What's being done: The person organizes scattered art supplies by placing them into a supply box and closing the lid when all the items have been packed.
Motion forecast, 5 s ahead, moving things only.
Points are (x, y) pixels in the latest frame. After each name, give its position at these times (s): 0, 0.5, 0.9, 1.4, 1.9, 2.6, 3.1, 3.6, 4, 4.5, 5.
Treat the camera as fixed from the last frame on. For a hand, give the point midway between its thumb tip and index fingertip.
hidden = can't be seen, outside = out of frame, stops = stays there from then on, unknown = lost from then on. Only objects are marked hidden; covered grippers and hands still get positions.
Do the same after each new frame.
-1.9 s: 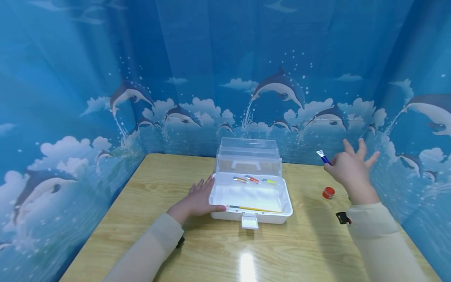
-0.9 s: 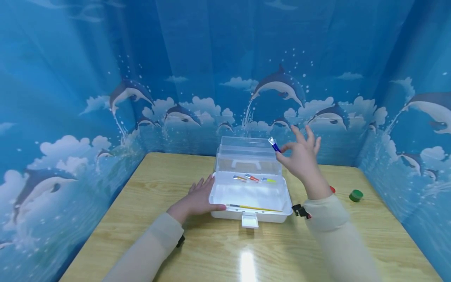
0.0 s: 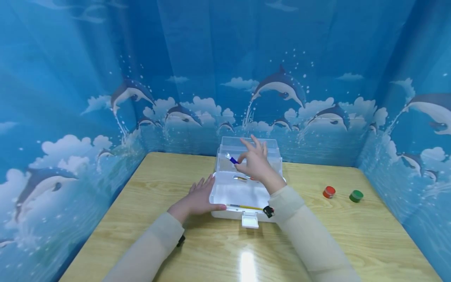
blue paint tube: (232, 159) (226, 169) (226, 173) (227, 178) stops
right hand: (236, 167) (232, 175) (232, 178) (231, 178) (233, 177) (247, 172) (260, 173) (277, 174) (293, 177) (310, 182) (321, 183)

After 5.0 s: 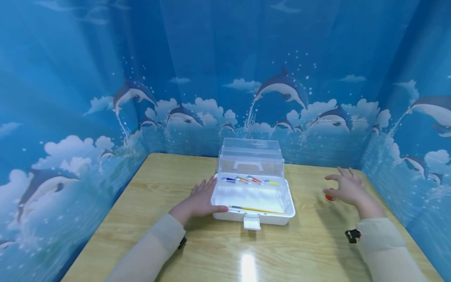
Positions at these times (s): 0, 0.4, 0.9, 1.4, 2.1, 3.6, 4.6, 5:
red paint pot: (329, 197) (329, 197) (331, 195) (330, 196) (323, 197) (292, 155) (265, 151) (263, 154)
right hand: (323, 185) (329, 185) (330, 192) (330, 198) (324, 200) (292, 157) (264, 153) (262, 155)

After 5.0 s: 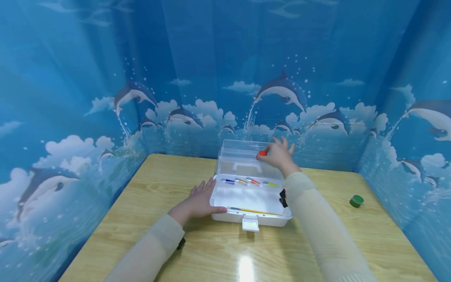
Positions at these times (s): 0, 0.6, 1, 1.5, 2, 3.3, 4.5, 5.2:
right hand: (261, 157) (261, 156) (264, 155) (275, 155) (288, 160) (326, 187) (349, 196) (355, 197)

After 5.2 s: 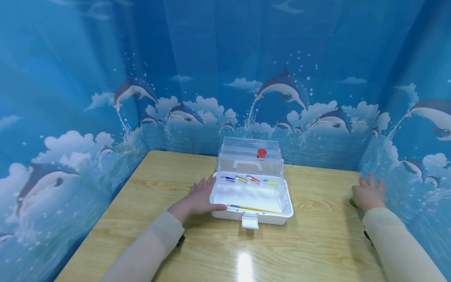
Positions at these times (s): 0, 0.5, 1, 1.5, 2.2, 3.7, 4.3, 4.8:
green paint pot: (353, 202) (346, 203) (335, 195) (326, 178) (304, 155) (246, 148) (243, 150) (239, 149)
right hand: (355, 196) (347, 199) (337, 197) (326, 179) (305, 158) (246, 151) (241, 153) (240, 153)

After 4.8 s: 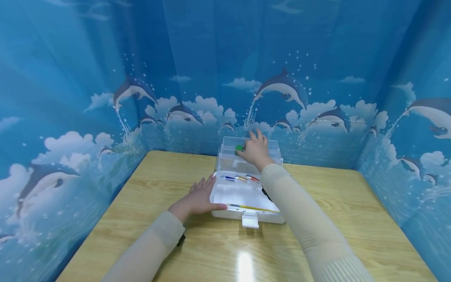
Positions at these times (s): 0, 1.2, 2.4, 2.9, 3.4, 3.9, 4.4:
right hand: (240, 153) (259, 152) (280, 165) (286, 167) (285, 168) (282, 168) (280, 169)

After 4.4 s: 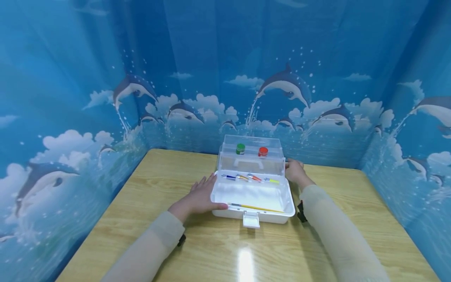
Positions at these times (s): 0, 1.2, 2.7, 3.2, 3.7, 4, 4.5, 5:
right hand: (282, 169) (284, 165) (290, 162) (293, 152) (295, 151) (297, 155) (297, 166) (297, 176)

